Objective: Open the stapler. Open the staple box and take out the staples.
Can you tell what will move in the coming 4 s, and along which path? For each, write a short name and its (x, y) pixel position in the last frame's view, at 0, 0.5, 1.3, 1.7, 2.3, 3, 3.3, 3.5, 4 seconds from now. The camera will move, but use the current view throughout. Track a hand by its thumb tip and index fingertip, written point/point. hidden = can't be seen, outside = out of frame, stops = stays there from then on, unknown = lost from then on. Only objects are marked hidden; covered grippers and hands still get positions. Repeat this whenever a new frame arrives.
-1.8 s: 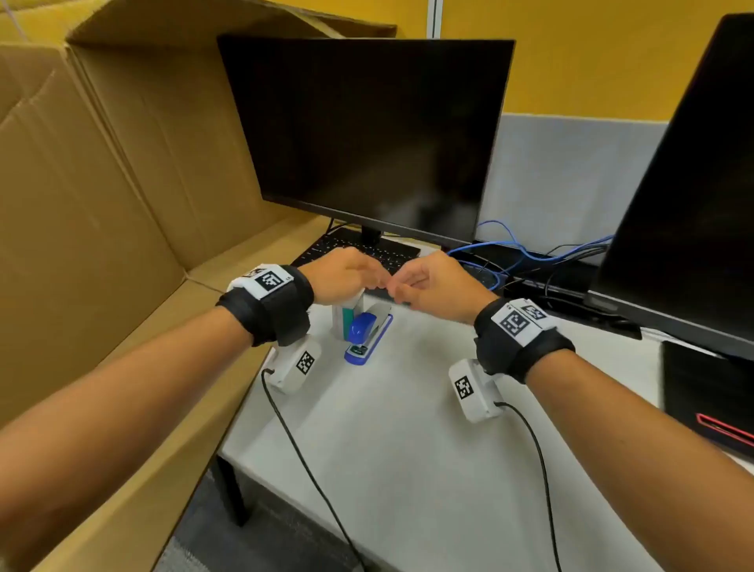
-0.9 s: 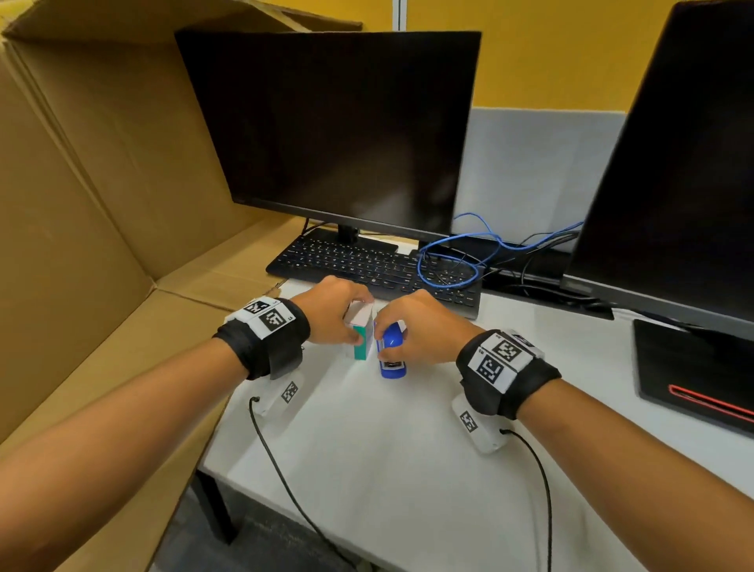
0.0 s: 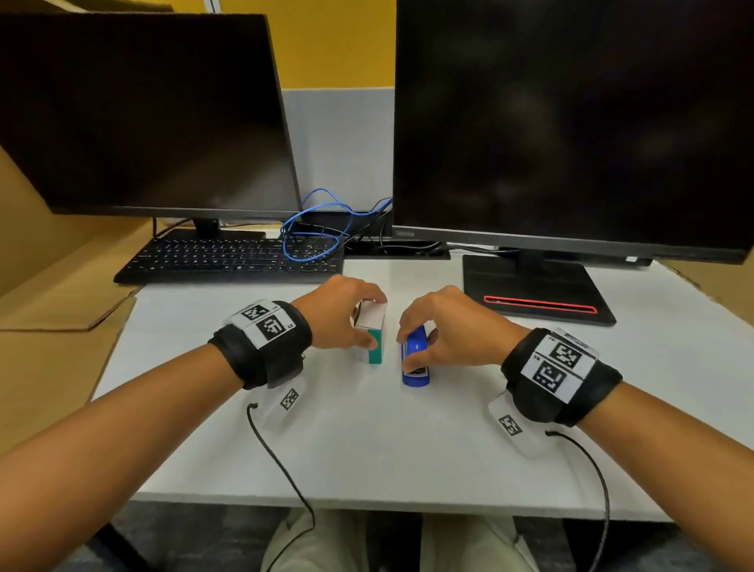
blue and grey stapler: (415, 355) (413, 350) (420, 350) (409, 350) (405, 365) (401, 366) (400, 365) (399, 365) (390, 367)
green and white staple box: (371, 334) (362, 339) (333, 340) (333, 340) (333, 340) (333, 340) (333, 340) (333, 340) (324, 331)
left hand: (377, 343)/(385, 301) (357, 338)/(381, 314) (430, 355)/(444, 291) (411, 329)/(424, 270) (347, 356)/(341, 341) (335, 376)/(329, 361) (334, 374)/(330, 359) (340, 360)/(329, 354) (338, 325)/(337, 301)
right hand: (402, 367)/(398, 342) (408, 358)/(400, 334) (430, 361)/(429, 324) (431, 355)/(422, 318) (459, 366)/(454, 358) (455, 371)/(453, 360) (456, 370)/(454, 358) (456, 368)/(451, 352) (389, 320)/(396, 310)

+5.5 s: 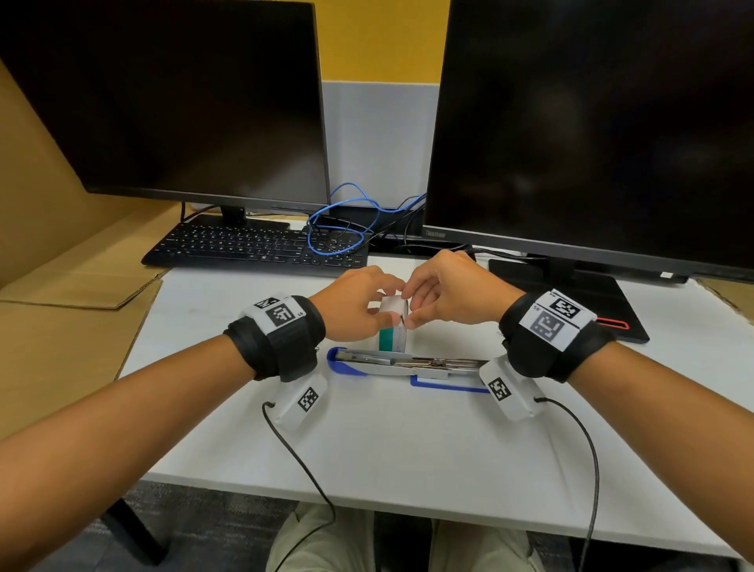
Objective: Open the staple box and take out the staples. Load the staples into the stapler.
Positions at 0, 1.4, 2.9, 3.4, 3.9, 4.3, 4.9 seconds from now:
strip of metal staples: hidden hidden hidden hidden (402, 288) (413, 285) (433, 330)
left hand: (400, 318)/(406, 292) (373, 300)/(392, 307) (405, 331)/(404, 313) (406, 334)/(402, 310) (402, 301)/(404, 280) (400, 292)/(404, 289) (387, 319)/(407, 312)
right hand: (405, 323)/(404, 300) (401, 312)/(401, 310) (398, 313)/(395, 311) (392, 313)/(389, 314) (413, 275)/(410, 275) (420, 291)/(414, 275) (447, 328)/(446, 324)

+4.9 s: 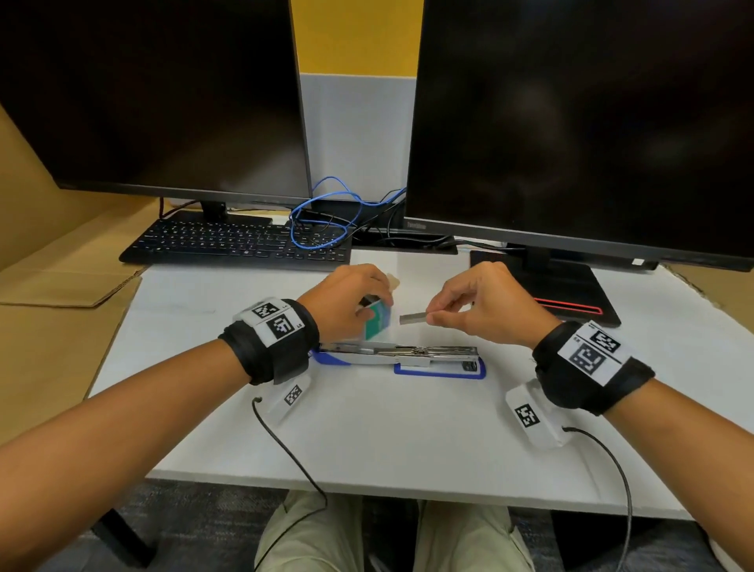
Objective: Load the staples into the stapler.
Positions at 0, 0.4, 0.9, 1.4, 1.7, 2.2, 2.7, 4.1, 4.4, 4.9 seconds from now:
blue and grey stapler: (401, 357) (401, 357) (401, 357) (401, 357) (401, 357) (401, 357) (437, 366) (432, 362) (434, 360) (440, 354)
green and white staple box: (377, 316) (386, 323) (383, 301) stops
strip of metal staples: (415, 318) (432, 347) (441, 348) (442, 345) (442, 350) (438, 349) hidden hidden hidden hidden
left hand: (370, 309)/(389, 303) (395, 330)/(408, 318) (433, 348)/(434, 345) (429, 341)/(429, 342) (428, 347)/(427, 348) (431, 350)/(432, 345) (423, 359)/(427, 342) (385, 350)/(384, 330) (403, 346)/(404, 313) (437, 344)/(428, 322)
right hand: (428, 316)/(427, 312) (447, 345)/(445, 342) (453, 348)/(451, 347) (454, 345)/(454, 345) (452, 351)/(452, 349) (445, 355)/(438, 347) (442, 358)/(434, 346) (463, 360)/(453, 352) stops

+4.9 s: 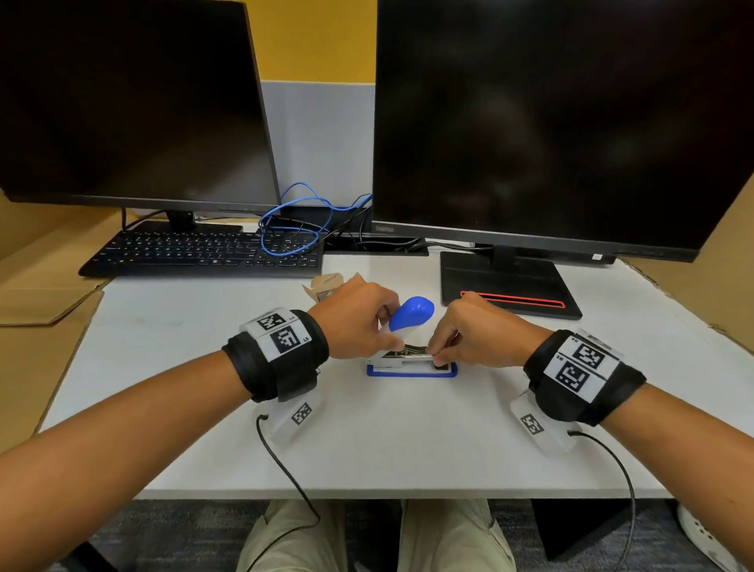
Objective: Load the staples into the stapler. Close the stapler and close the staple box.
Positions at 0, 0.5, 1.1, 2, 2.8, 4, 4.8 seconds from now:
blue and grey stapler: (409, 354) (413, 351) (417, 356) (409, 355) (409, 355) (409, 355) (328, 335)
green and white staple box: (326, 290) (326, 290) (326, 290) (326, 290) (319, 299) (320, 306) (230, 310)
left hand: (406, 345)/(397, 323) (388, 355)/(373, 348) (395, 362)/(391, 340) (320, 293)/(296, 293) (314, 279)/(307, 254) (341, 300)/(341, 296) (277, 299)/(264, 298)
right hand: (431, 359)/(426, 353) (432, 362)/(429, 357) (436, 354)/(422, 319) (407, 328)/(405, 313) (354, 294)/(339, 292) (382, 317)/(379, 306) (301, 320)/(329, 313)

